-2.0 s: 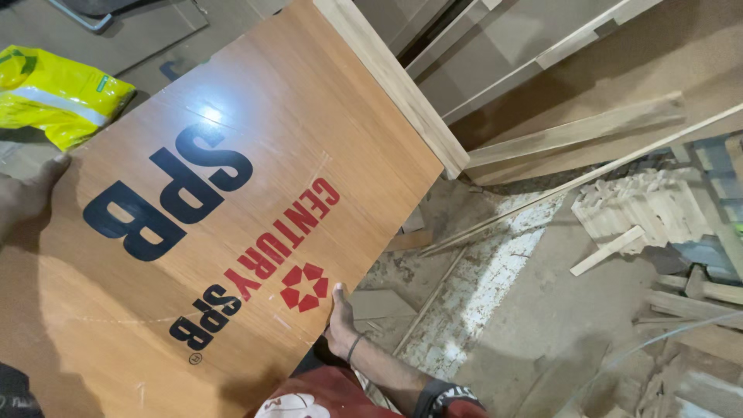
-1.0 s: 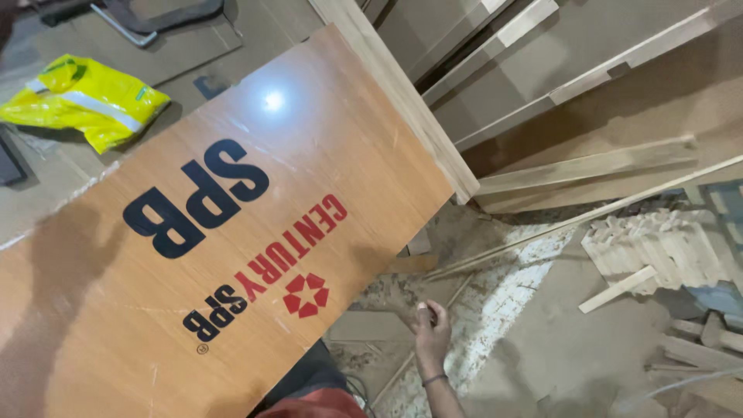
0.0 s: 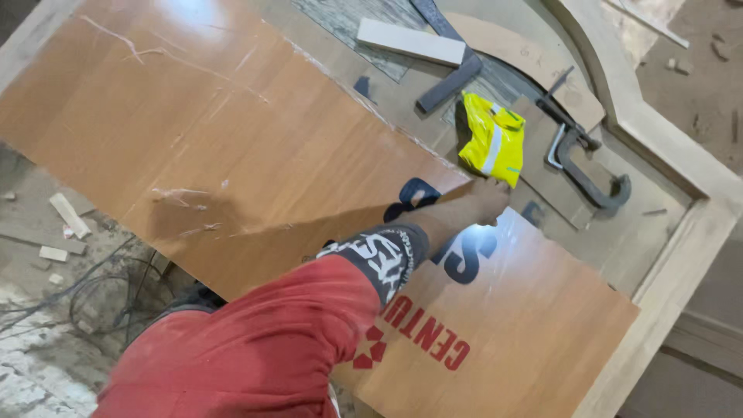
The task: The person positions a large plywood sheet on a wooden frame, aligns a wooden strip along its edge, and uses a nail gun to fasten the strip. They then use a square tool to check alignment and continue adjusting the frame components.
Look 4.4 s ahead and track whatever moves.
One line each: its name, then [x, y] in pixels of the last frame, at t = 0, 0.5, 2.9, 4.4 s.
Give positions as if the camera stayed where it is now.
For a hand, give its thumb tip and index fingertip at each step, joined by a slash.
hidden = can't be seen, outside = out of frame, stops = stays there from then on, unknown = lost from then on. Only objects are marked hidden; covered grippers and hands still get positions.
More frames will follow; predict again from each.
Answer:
orange laminated plywood sheet with SPB logo: [308, 186] [319, 210] [437, 315] [451, 320]
left hand: [498, 230]/[510, 197] [495, 234]/[497, 210] [569, 293]/[582, 271] [559, 381]/[583, 377]
right hand: [479, 384]/[470, 391] outside outside outside

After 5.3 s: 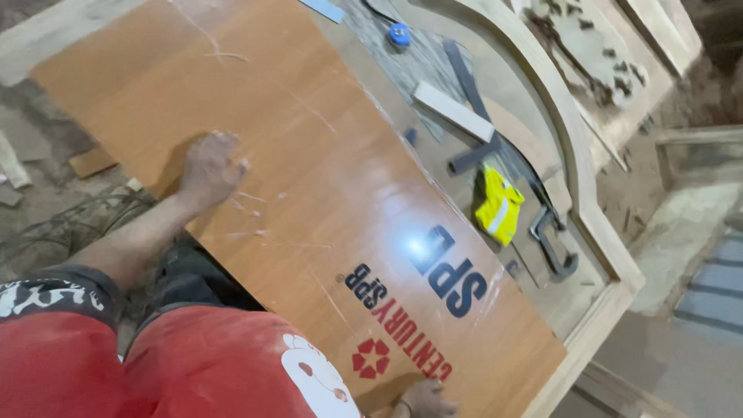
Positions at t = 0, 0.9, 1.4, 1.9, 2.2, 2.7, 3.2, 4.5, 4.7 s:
orange laminated plywood sheet with SPB logo: [313, 197] [236, 128] [215, 131] [221, 131] [246, 136] [288, 173] [251, 119] [271, 132] [274, 136]
left hand: [243, 172]/[234, 146] [105, 136]/[74, 116] [99, 139]/[120, 159] [105, 137]/[121, 163] [104, 135]/[129, 161] [93, 149]/[117, 166] [82, 140]/[109, 153] [127, 151]/[128, 150] [121, 152]/[122, 151]
right hand: [441, 355]/[464, 371] [250, 35]/[283, 8] [259, 37]/[293, 12] [262, 38]/[295, 11] [261, 46]/[296, 17] outside [251, 2]/outside outside/[308, 5] outside/[307, 11]

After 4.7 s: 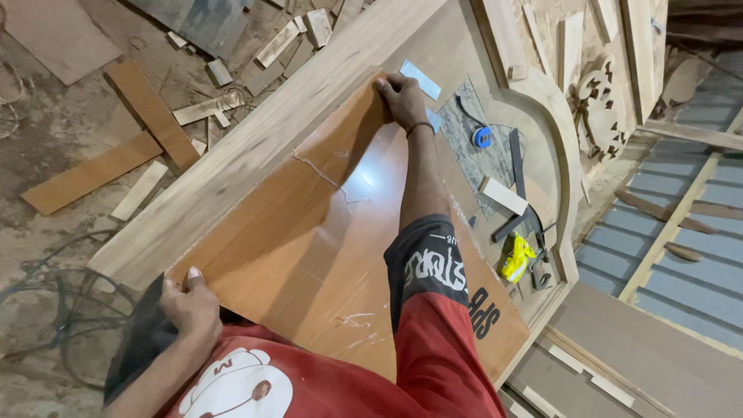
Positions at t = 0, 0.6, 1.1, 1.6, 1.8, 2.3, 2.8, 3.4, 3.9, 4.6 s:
orange laminated plywood sheet with SPB logo: [366, 250] [343, 247] [338, 243] [385, 254] [389, 253] [414, 277] [393, 275] [373, 276] [343, 268] [339, 271]
left hand: [194, 269]/[188, 262] [195, 269]/[188, 272] [207, 259]/[195, 258] [215, 278]/[210, 290] [206, 291]/[202, 299] [134, 131]/[136, 119] [358, 133]/[379, 120] [338, 143]/[341, 123] [318, 117]/[321, 111] [301, 122]/[306, 112]
right hand: [374, 77]/[375, 82] [381, 78]/[383, 81] [388, 69]/[394, 80] [389, 87]/[406, 79] [386, 97]/[402, 90] [261, 136]/[299, 130] [234, 273]/[233, 320] [210, 283]/[207, 302] [201, 285]/[188, 310] [221, 231]/[198, 275]

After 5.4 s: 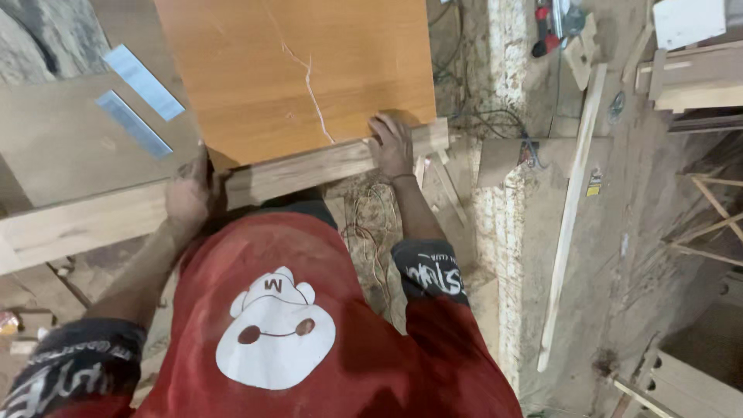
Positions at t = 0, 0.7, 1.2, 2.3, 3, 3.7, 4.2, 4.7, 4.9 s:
orange laminated plywood sheet with SPB logo: [302, 64] [291, 80] [281, 54] [281, 81] [283, 100] [285, 116] [273, 132] [293, 91] [302, 73]
left hand: [226, 174]/[202, 141] [203, 164]/[183, 137] [211, 149]/[175, 130] [235, 173]/[198, 163] [248, 215]/[227, 196] [273, 198]/[292, 184] [272, 189]/[300, 177] [241, 221]/[266, 187] [230, 244]/[248, 208]
right hand: [364, 142]/[370, 121] [353, 134]/[363, 112] [395, 89]/[407, 79] [392, 114]/[428, 94] [397, 149]/[428, 128] [332, 306]/[339, 313] outside outside outside

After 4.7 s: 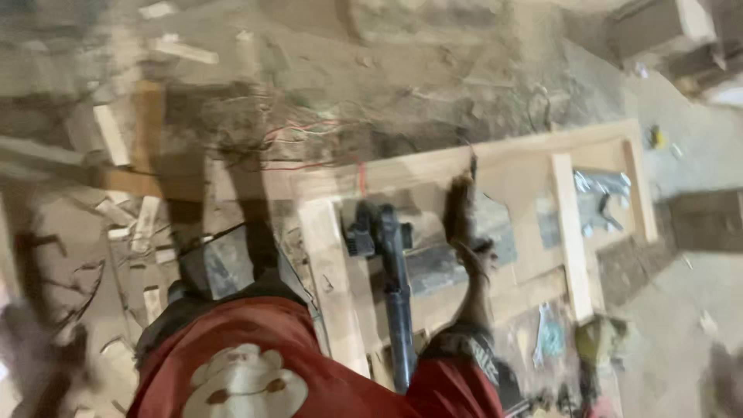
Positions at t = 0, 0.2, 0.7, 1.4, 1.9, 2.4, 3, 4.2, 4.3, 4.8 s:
angle grinder with sanding disc: [464, 226] [458, 218] [353, 83] [161, 306] [182, 144] [109, 164] [98, 170] [96, 182] [99, 188] [105, 238]
left hand: [88, 334]/[31, 311] [117, 347]/[64, 329] [68, 306]/[15, 282] [164, 342]/[184, 267] [183, 203]/[150, 191] [152, 209]/[94, 203] [96, 247]/[92, 252] outside stops
right hand: [450, 252]/[485, 240] [456, 245]/[480, 227] [352, 100]/[360, 27] [115, 319]/[36, 296] [230, 125]/[218, 119] [85, 144]/[80, 146] [53, 136]/[57, 119] [50, 143]/[50, 136] [50, 150]/[49, 141] [69, 212]/[65, 204]

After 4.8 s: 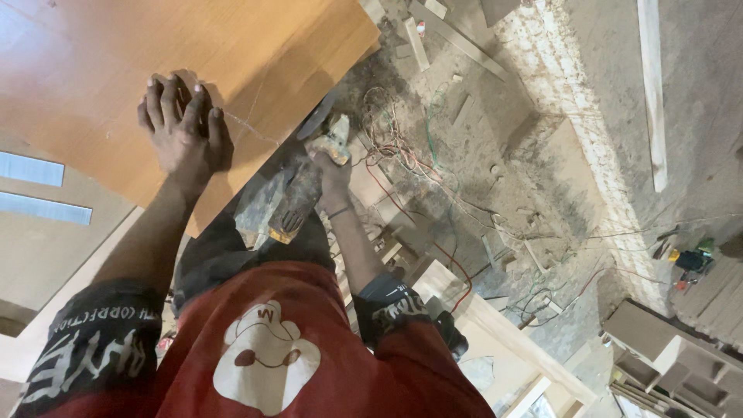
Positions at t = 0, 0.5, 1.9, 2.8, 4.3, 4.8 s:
orange laminated plywood sheet with SPB logo: [163, 70] [172, 50] [170, 71] [187, 106] hidden hidden
angle grinder with sanding disc: [308, 180] [328, 153] [310, 176] [315, 163] [198, 303] [189, 302]
left hand: [214, 118]/[201, 93] [207, 123]/[196, 94] [212, 123]/[201, 96] [180, 148]/[172, 123] unknown
right hand: [314, 149]/[317, 142] [338, 121]/[341, 113] [313, 141]/[320, 133] [321, 125]/[328, 117] [205, 275]/[221, 259] [192, 284]/[214, 264]

